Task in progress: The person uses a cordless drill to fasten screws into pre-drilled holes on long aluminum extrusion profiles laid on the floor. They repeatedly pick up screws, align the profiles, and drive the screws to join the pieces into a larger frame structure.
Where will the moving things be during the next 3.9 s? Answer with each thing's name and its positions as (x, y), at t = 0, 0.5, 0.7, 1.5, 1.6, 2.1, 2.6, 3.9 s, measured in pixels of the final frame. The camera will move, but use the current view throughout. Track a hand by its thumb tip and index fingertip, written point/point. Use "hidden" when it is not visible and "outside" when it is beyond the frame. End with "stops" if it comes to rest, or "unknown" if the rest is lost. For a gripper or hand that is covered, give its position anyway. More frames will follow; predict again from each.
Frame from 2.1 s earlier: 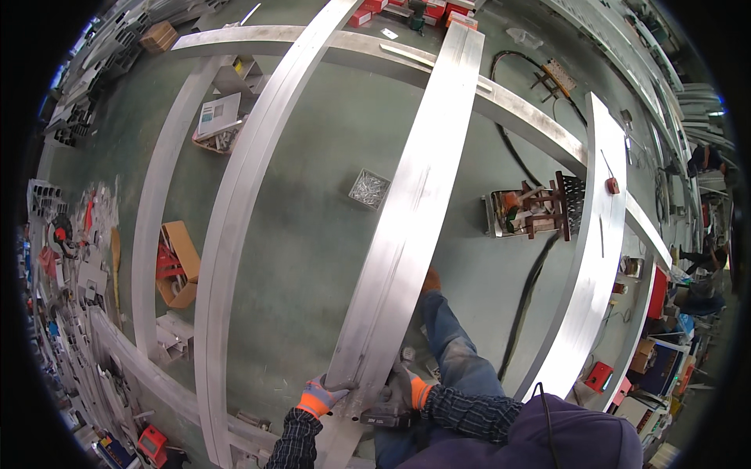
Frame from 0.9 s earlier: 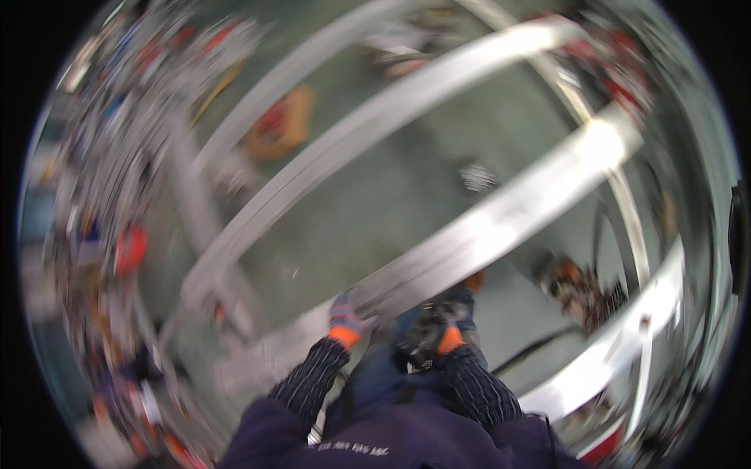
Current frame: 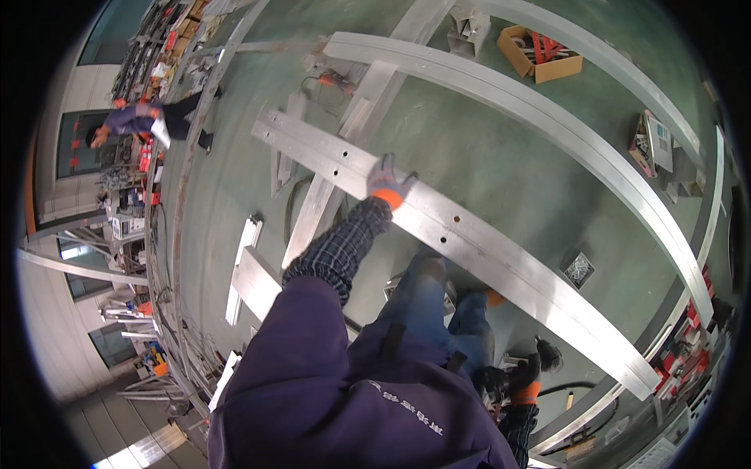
black cordless drill: (526, 366) (514, 356) (521, 345) (540, 260) (514, 231) (486, 218) (500, 208) (491, 220)
left hand: (417, 176)/(388, 153) (379, 139)/(354, 129) (377, 147)/(351, 140) (429, 222)/(431, 219) (428, 227)/(432, 223) (436, 237)/(436, 233) (449, 226)/(447, 225) (440, 238)/(439, 236)
right hand: (533, 356)/(525, 359) (517, 344)/(509, 353) (526, 335)/(518, 340) (534, 266)/(547, 255) (515, 243)/(522, 227) (484, 235)/(489, 225) (496, 224)/(507, 221) (491, 238)/(498, 228)

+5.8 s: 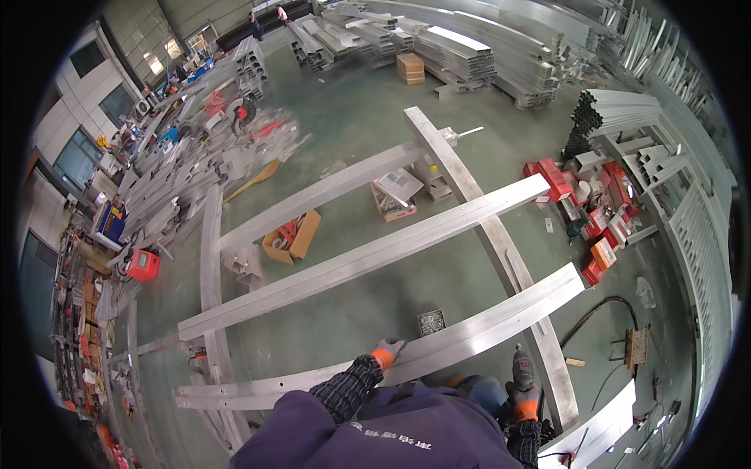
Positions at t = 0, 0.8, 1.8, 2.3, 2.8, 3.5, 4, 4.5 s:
black cordless drill: (522, 374) (547, 330) (547, 328) (547, 327) (549, 324) (548, 324) (549, 322) (551, 317)
left hand: (404, 340)/(402, 340) (539, 317)/(532, 305) (560, 330)/(557, 310) (562, 331)/(556, 311) (563, 328)/(557, 308) (561, 329)/(556, 309) (564, 315)/(564, 303) (562, 311)/(561, 305)
right hand: (510, 384)/(514, 386) (546, 340)/(546, 339) (541, 349)/(546, 341) (541, 348)/(545, 341) (544, 342)/(548, 337) (545, 342)/(549, 337) (544, 344)/(547, 343) (551, 333)/(553, 333)

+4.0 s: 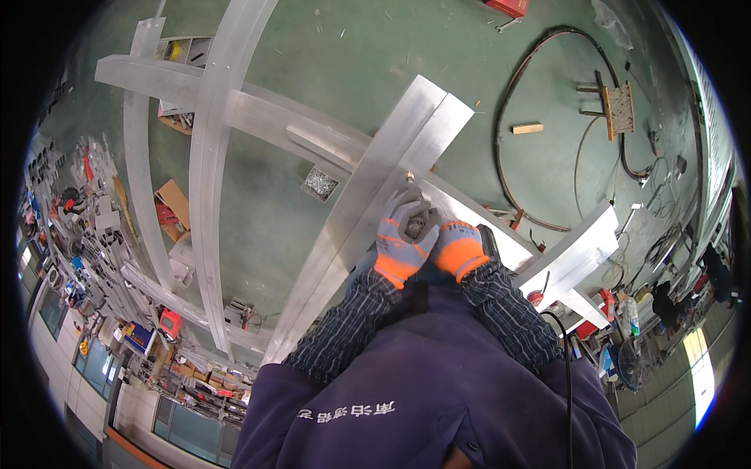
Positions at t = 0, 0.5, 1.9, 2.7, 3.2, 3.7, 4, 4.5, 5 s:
black cordless drill: (418, 220) (417, 214) (401, 191) (394, 186) (387, 197) (406, 196) (410, 210) (413, 202) (414, 209)
left hand: (434, 223)/(426, 202) (429, 209)/(424, 200) (410, 185)/(405, 174) (403, 177)/(402, 172) (402, 194)/(393, 181) (419, 194)/(414, 182) (421, 206)/(417, 197) (428, 201)/(424, 194) (428, 203)/(421, 193)
right hand: (425, 248)/(440, 223) (429, 235)/(441, 214) (420, 214)/(425, 201) (420, 209)/(419, 192) (412, 214)/(417, 209) (431, 218)/(430, 209) (429, 224)/(434, 211) (435, 216)/(443, 205) (433, 224)/(445, 207)

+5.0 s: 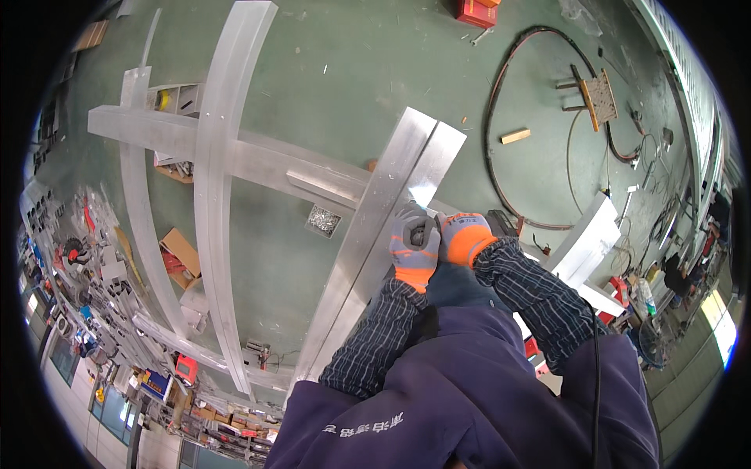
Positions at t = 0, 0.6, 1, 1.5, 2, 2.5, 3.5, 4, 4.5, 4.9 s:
black cordless drill: (420, 231) (431, 251) (434, 265) (408, 256) (405, 246) (403, 240) (403, 226) (401, 222) (408, 222) (403, 214)
left hand: (433, 223)/(425, 215) (446, 250)/(440, 242) (454, 285)/(447, 281) (423, 258)/(412, 251) (416, 243)/(409, 235) (416, 230)/(404, 222) (413, 218)/(404, 213) (410, 213)/(398, 206) (416, 220)/(405, 214) (415, 208)/(403, 203)
right hand: (440, 242)/(449, 224) (447, 261)/(453, 235) (448, 277)/(447, 247) (428, 260)/(427, 239) (421, 253)/(424, 230) (419, 246)/(422, 226) (439, 232)/(433, 214) (431, 225)/(432, 210) (442, 227)/(435, 209) (433, 216)/(435, 202)

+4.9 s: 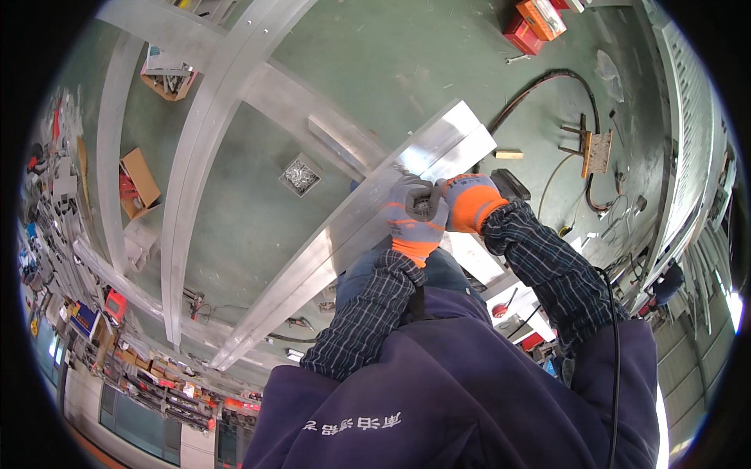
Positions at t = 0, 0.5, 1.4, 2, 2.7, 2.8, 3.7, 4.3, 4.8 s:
black cordless drill: (422, 202) (423, 209) (431, 209) (439, 206) (435, 197) (440, 201) (433, 209) (431, 212) (425, 211)
right hand: (448, 212)/(450, 199) (446, 218)/(445, 203) (436, 229)/(445, 205) (435, 228)/(453, 200) (438, 221)/(455, 198) (435, 225)/(456, 201) stops

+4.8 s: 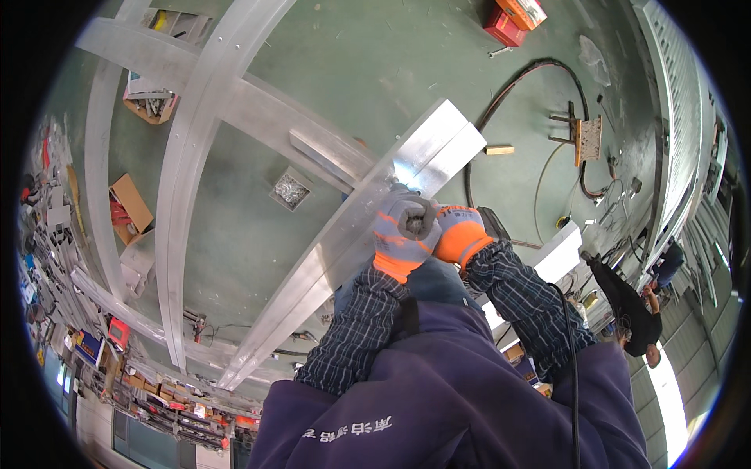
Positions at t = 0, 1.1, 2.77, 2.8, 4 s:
black cordless drill: (418, 220) (414, 212) (476, 297) (478, 300) (355, 389)
left hand: (433, 216)/(424, 210) (428, 208)/(423, 204) (414, 292)/(400, 253) (418, 297)/(409, 258) (332, 398)/(334, 392)
right hand: (432, 238)/(435, 216) (425, 238)/(434, 214) (471, 319)/(452, 290) (471, 322)/(450, 295) (375, 378)/(366, 384)

